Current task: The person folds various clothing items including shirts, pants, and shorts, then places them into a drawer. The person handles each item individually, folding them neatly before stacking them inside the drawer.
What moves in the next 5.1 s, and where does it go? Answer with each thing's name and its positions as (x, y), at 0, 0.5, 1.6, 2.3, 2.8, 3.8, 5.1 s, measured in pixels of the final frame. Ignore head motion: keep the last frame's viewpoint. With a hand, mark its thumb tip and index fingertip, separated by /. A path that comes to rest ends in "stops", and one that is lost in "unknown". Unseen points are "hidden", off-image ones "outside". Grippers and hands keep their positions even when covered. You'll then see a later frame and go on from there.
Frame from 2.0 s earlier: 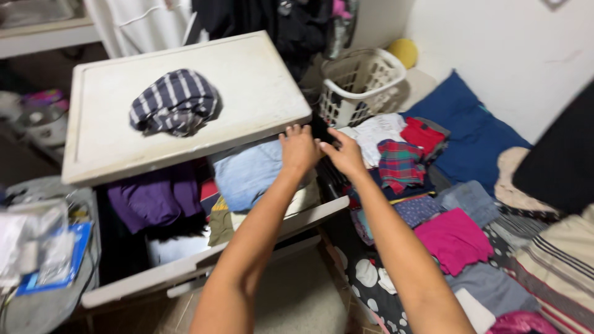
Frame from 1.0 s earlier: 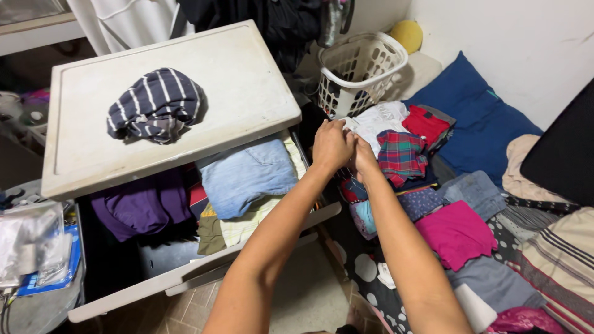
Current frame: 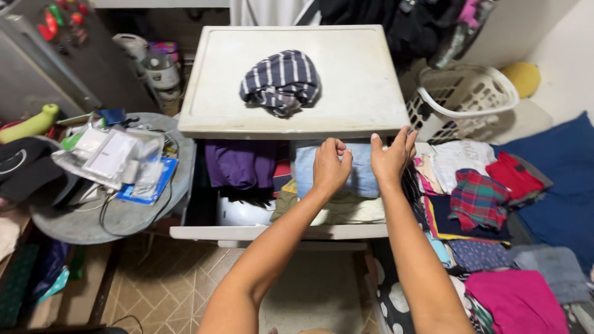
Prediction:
top plastic dresser drawer: (302, 233) (302, 233) (302, 233) (302, 233) (297, 237) (292, 233) (294, 200)
left hand: (349, 151)/(342, 148) (315, 140)/(311, 150) (308, 122)/(309, 142) (322, 205)/(317, 188) (313, 232)/(312, 208) (315, 219)/(321, 201) (312, 181)/(303, 172)
right hand: (373, 137)/(407, 126) (337, 139)/(365, 114) (315, 200)/(314, 135) (318, 182)/(324, 141) (319, 185)/(321, 146) (341, 224)/(328, 162) (319, 188)/(314, 182)

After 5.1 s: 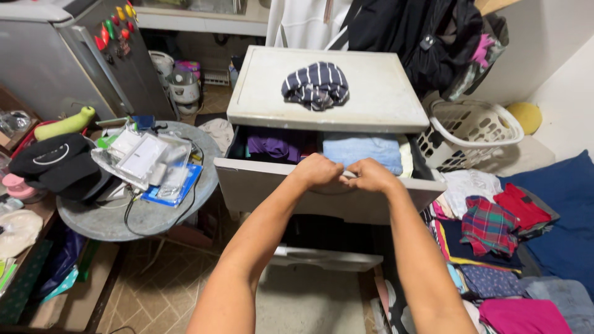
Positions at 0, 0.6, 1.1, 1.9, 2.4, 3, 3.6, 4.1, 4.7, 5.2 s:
top plastic dresser drawer: (327, 192) (328, 170) (328, 157) stops
second plastic dresser drawer: hidden hidden (324, 190) (324, 190) (321, 193) (321, 204) (320, 227) (317, 230) (309, 223) (309, 223)
left hand: (341, 179)/(333, 172) (338, 148)/(333, 116) (339, 133)/(335, 121) (331, 152)/(336, 132) (320, 181)/(317, 180) (322, 167)/(327, 169) (316, 172)/(313, 177) (315, 186)/(316, 190) (337, 185)/(340, 193) (412, 184)/(413, 192)
right hand: (349, 185)/(344, 180) (345, 157)/(355, 120) (347, 140)/(353, 119) (333, 185)/(340, 189) (327, 186)/(320, 188) (323, 197)/(317, 195) (322, 237)/(319, 237) (310, 237)/(307, 236) (343, 210)/(334, 219) (419, 202)/(405, 200)

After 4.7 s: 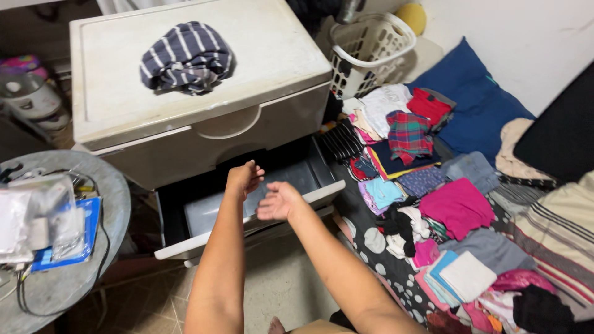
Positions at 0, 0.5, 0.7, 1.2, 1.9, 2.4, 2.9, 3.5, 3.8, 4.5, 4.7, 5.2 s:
second plastic dresser drawer: (252, 210) (252, 210) (252, 210) (252, 210) (252, 210) (252, 210) (252, 210) (252, 210) (252, 210) (252, 210) (252, 210) (262, 200)
red and green plaid garment: (409, 136) (409, 136) (409, 136) (409, 136) (406, 125) (425, 110) (418, 105) (312, 159) (258, 184) (241, 187) (243, 190) (235, 180)
left hand: (252, 162)/(259, 168) (323, 132)/(327, 138) (355, 128)/(357, 134) (398, 132)/(395, 138) (408, 127)/(401, 128) (429, 98)/(429, 98) (403, 99)/(403, 101) (296, 156)/(299, 160) (240, 182)/(243, 182) (216, 189)/(205, 193) (204, 198)/(194, 194) (222, 182)/(200, 184)
right hand: (269, 185)/(265, 196) (335, 146)/(324, 148) (368, 139)/(357, 144) (418, 135)/(410, 139) (418, 125)/(417, 125) (439, 102)/(427, 111) (432, 92)/(417, 96) (317, 140)/(308, 144) (266, 164)/(262, 169) (252, 179)/(251, 178) (251, 179)/(258, 171) (249, 229)/(234, 221)

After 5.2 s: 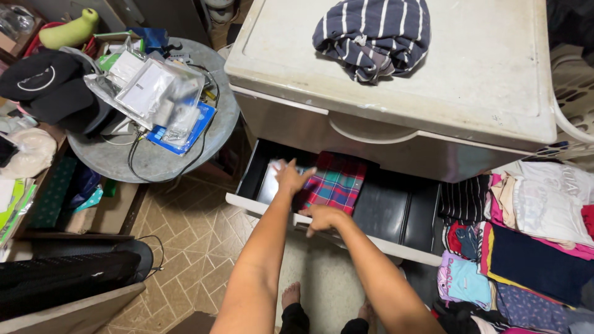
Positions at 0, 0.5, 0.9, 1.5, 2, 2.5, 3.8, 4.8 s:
red and green plaid garment: (335, 185) (335, 185) (330, 195) (313, 187) (297, 175) (285, 168) (310, 178) hidden
left hand: (314, 169)/(293, 156) (321, 147)/(312, 145) (318, 175)/(306, 173) (305, 182)/(290, 185) (281, 175)/(268, 175) (283, 166)/(273, 176) (467, 193)/(469, 200) outside
right hand: (310, 233)/(301, 213) (306, 242)/(301, 233) (347, 186)/(351, 185) (328, 188)/(335, 186) (318, 170)/(322, 170) (311, 170)/(310, 172) (455, 191)/(450, 186) (585, 233)/(578, 230)

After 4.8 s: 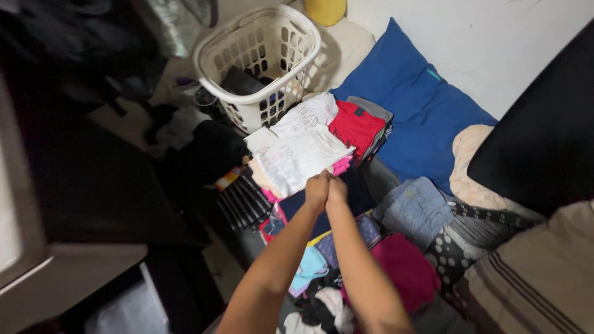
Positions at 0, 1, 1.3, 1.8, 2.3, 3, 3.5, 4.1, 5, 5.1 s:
red T-shirt with black lettering: (355, 127) (355, 127) (355, 127) (355, 127) (355, 127) (357, 123) (330, 152) (278, 180) outside outside
left hand: (324, 172)/(330, 179) (300, 171)/(283, 161) (320, 164)/(307, 147) (334, 169)/(332, 159) (343, 173)/(342, 162) (339, 143)/(348, 149) (308, 137)/(329, 132) (213, 172)/(252, 169) outside outside
right hand: (327, 173)/(324, 173) (314, 171)/(318, 158) (349, 159)/(352, 155) (354, 165)/(356, 162) (351, 166)/(352, 168) (387, 120)/(378, 111) (349, 176)/(333, 158) (307, 170)/(293, 155) (91, 331)/(86, 333) (78, 330)/outside

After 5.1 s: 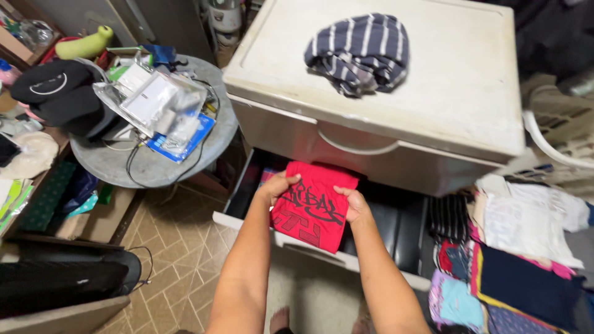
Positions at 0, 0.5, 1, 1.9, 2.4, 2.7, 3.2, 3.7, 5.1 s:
red T-shirt with black lettering: (314, 205) (295, 183) (294, 189) (284, 180) (284, 180) (284, 180) (284, 180) hidden hidden
folded gray garment: (583, 247) (583, 247) (583, 247) (583, 247) (583, 247) (583, 247) (583, 247) (583, 247) outside
left hand: (299, 176)/(304, 173) (274, 163)/(267, 158) (278, 175)/(275, 165) (319, 195)/(315, 176) (391, 218)/(393, 204) (460, 233)/(459, 223) (564, 279)/(561, 263) (593, 292)/outside outside
right hand: (335, 187)/(326, 186) (316, 159)/(311, 158) (313, 158)/(309, 157) (325, 179)/(325, 180) (392, 196)/(385, 191) (476, 208)/(465, 201) (566, 255)/(557, 245) outside/(593, 282) outside

